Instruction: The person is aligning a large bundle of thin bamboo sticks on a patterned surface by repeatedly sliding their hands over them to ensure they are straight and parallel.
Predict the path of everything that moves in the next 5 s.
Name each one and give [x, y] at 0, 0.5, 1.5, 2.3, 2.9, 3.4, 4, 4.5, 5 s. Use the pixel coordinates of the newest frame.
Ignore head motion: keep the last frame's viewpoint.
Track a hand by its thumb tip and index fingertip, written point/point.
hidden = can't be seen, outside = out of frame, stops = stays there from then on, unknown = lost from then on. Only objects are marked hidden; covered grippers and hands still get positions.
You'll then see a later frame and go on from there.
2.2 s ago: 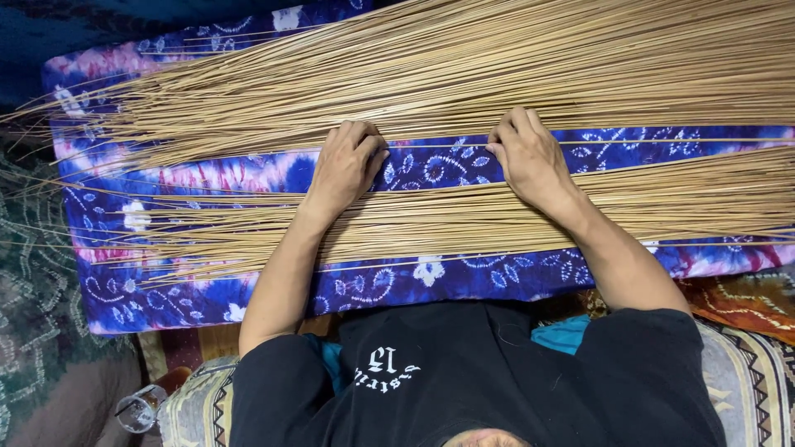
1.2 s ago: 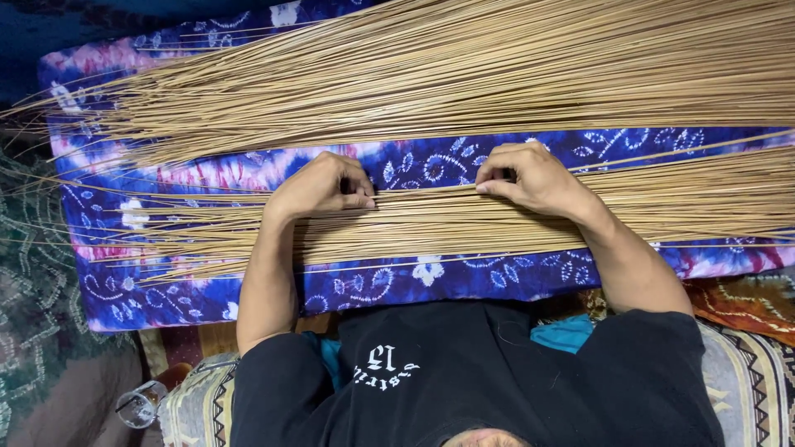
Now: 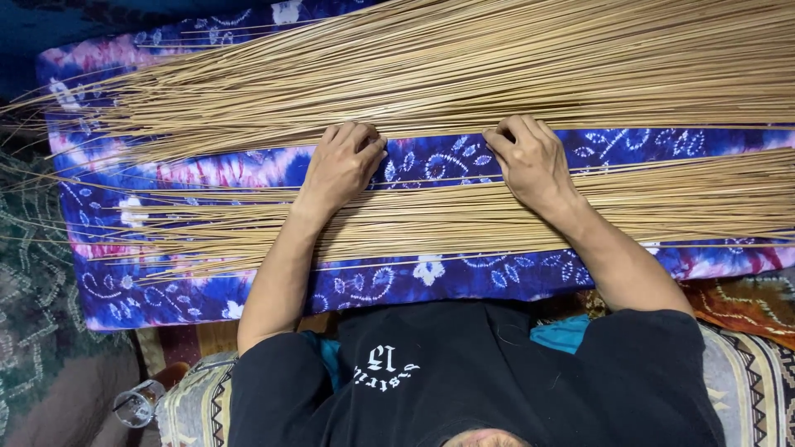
thin bamboo stick: [435, 134] [435, 134] [434, 151] [425, 187] [426, 192] hidden hidden hidden hidden
left hand: [382, 150]/[382, 147] [384, 149]/[383, 144] [385, 158]/[379, 153] [369, 197]/[359, 189] [381, 200]/[378, 185] [380, 140]/[381, 132] stops
right hand: [490, 145]/[489, 143] [488, 144]/[489, 136] [487, 156]/[497, 149] [469, 187]/[469, 184] [468, 186]/[467, 182] [489, 134]/[492, 128] stops

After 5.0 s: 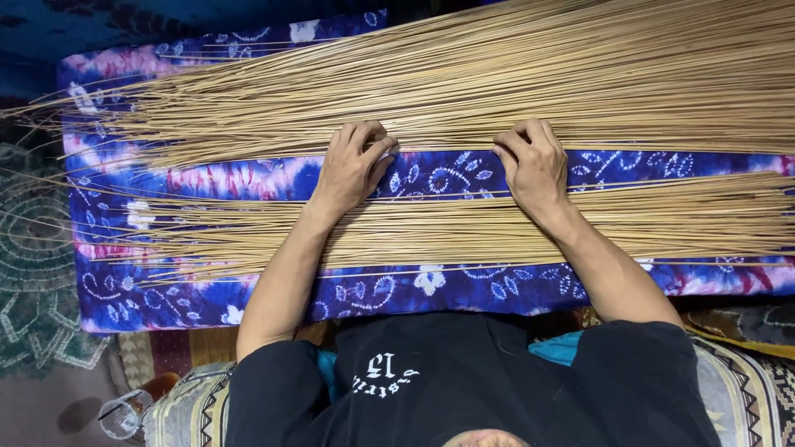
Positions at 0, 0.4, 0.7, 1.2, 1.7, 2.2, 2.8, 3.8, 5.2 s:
thin bamboo stick: hidden hidden hidden [441, 150] [444, 150] [442, 150] [444, 198] hidden hidden
left hand: [390, 156]/[393, 143] [390, 156]/[392, 144] [390, 157]/[392, 144] [387, 151]/[390, 143] [369, 152]/[367, 148] [387, 156]/[377, 150] [402, 206]/[400, 206] [400, 179]/[401, 160] [401, 168]/[399, 164]
right hand: [493, 147]/[498, 144] [492, 147]/[499, 147] [495, 146]/[500, 147] [489, 153]/[495, 152] [492, 150]/[497, 145] [497, 149]/[501, 148] [481, 200]/[487, 201] [483, 167]/[484, 157] [487, 167]/[494, 163]

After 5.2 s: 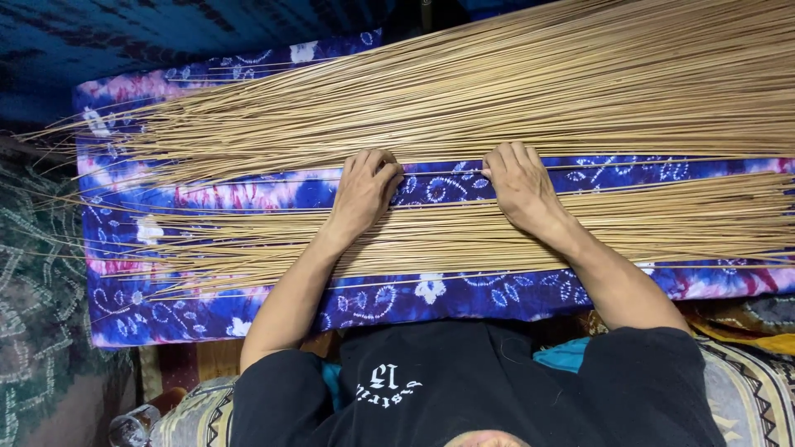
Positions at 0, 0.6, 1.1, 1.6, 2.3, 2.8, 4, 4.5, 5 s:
thin bamboo stick: [442, 171] [439, 176] [435, 224] hidden hidden hidden hidden hidden hidden
thin bamboo stick: hidden hidden hidden hidden [443, 164] [442, 171] [432, 214] hidden hidden
left hand: [400, 178]/[397, 175] [391, 184]/[394, 183] [391, 236]/[386, 233] [394, 187]/[395, 171] [398, 176]/[399, 168] [401, 178]/[393, 175] [389, 229]/[380, 227] [390, 185]/[392, 168] [397, 178]/[397, 168]
right hand: [484, 175]/[491, 171] [478, 177]/[481, 174] [480, 224]/[481, 222] [480, 172]/[481, 164] [484, 168]/[488, 164] [481, 172]/[489, 169] [476, 215]/[476, 213] [476, 180]/[478, 166] [484, 167]/[484, 164]

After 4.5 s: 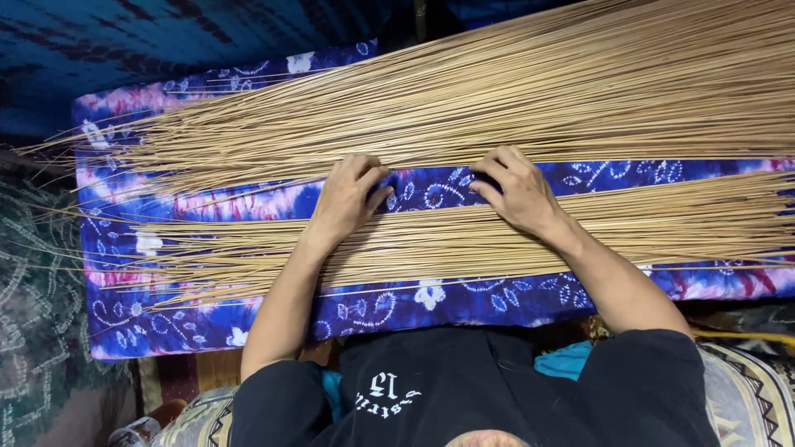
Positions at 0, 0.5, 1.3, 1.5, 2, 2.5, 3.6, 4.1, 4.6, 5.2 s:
thin bamboo stick: hidden [442, 168] [444, 171] [441, 172] [437, 175] [438, 174] [437, 176] [438, 175] [437, 176] [434, 190]
left hand: [387, 191]/[389, 175] [394, 184]/[394, 175] [390, 183]/[398, 177] [391, 183]/[399, 176] [396, 180]/[391, 178] [396, 180]/[390, 179] [393, 182]/[396, 180] [393, 179]/[392, 178] [393, 180]/[391, 177] [384, 198]/[381, 199]
right hand: [473, 185]/[474, 171] [480, 172]/[480, 170] [481, 171]/[484, 169] [479, 174]/[487, 171] [476, 176]/[482, 174] [474, 177]/[484, 172] [470, 178]/[479, 174] [472, 176]/[477, 174] [472, 176]/[478, 173] [475, 190]/[473, 188]

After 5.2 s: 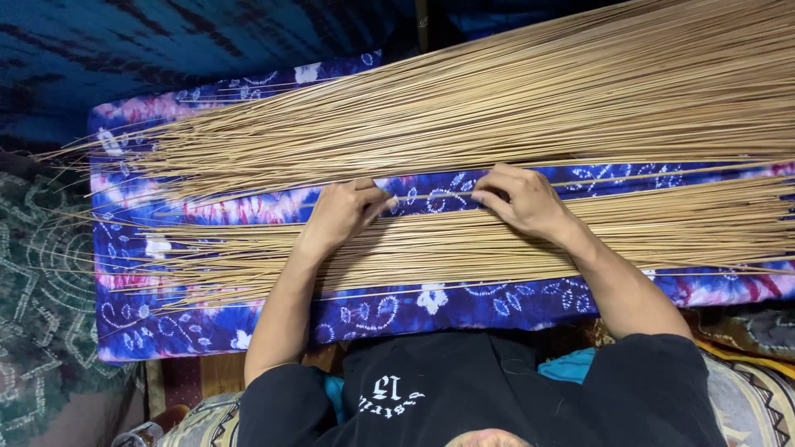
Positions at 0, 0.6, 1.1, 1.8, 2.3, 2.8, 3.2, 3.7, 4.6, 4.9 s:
thin bamboo stick: [437, 195] [432, 235] hidden hidden hidden hidden hidden hidden hidden hidden
thin bamboo stick: hidden hidden hidden [442, 177] [442, 173] [444, 188] [441, 234] [435, 246] hidden hidden
left hand: [388, 202]/[386, 203] [396, 248]/[384, 234] [391, 188]/[400, 176] [394, 187]/[400, 180] [381, 176]/[393, 169] [400, 199]/[406, 191] [405, 249]/[401, 245] [404, 259]/[398, 248] [392, 162]/[389, 154] [396, 165]/[390, 159]
right hand: [478, 195]/[476, 193] [466, 239]/[466, 234] [473, 186]/[472, 171] [478, 178]/[484, 176] [482, 171]/[485, 167] [480, 187]/[481, 183] [479, 236]/[479, 235] [462, 245]/[461, 238] [463, 147]/[466, 140] [464, 145]/[471, 145]

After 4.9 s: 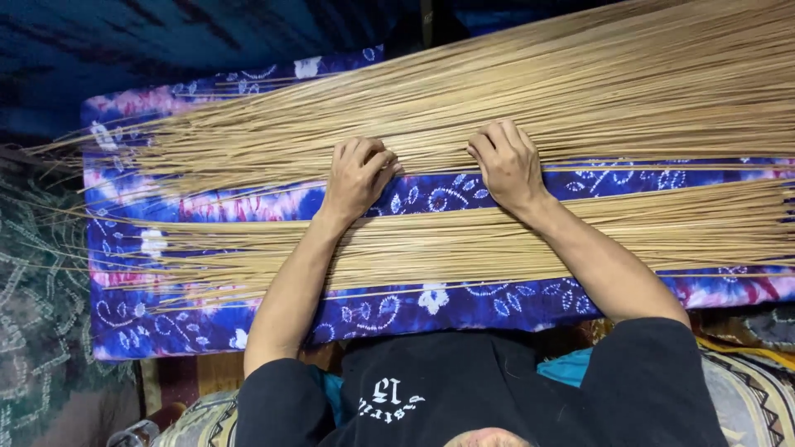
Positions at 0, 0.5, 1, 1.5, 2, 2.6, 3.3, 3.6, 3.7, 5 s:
thin bamboo stick: hidden [437, 177] [420, 200] [410, 245] hidden hidden hidden hidden hidden hidden
left hand: [397, 165]/[391, 159] [370, 156]/[384, 147] [371, 203]/[374, 197] [363, 247]/[359, 247] [382, 205]/[382, 195] [384, 195]/[380, 193] [386, 198]/[379, 197] [387, 199]/[380, 195] [388, 202]/[382, 195] [385, 204]/[388, 203]
right hand: [466, 145]/[473, 146] [482, 141]/[483, 138] [465, 207]/[465, 200] [452, 248]/[454, 247] [466, 193]/[467, 187] [462, 186]/[470, 186] [464, 194]/[473, 188] [463, 196]/[474, 190] [464, 194]/[475, 189] [463, 209]/[470, 205]

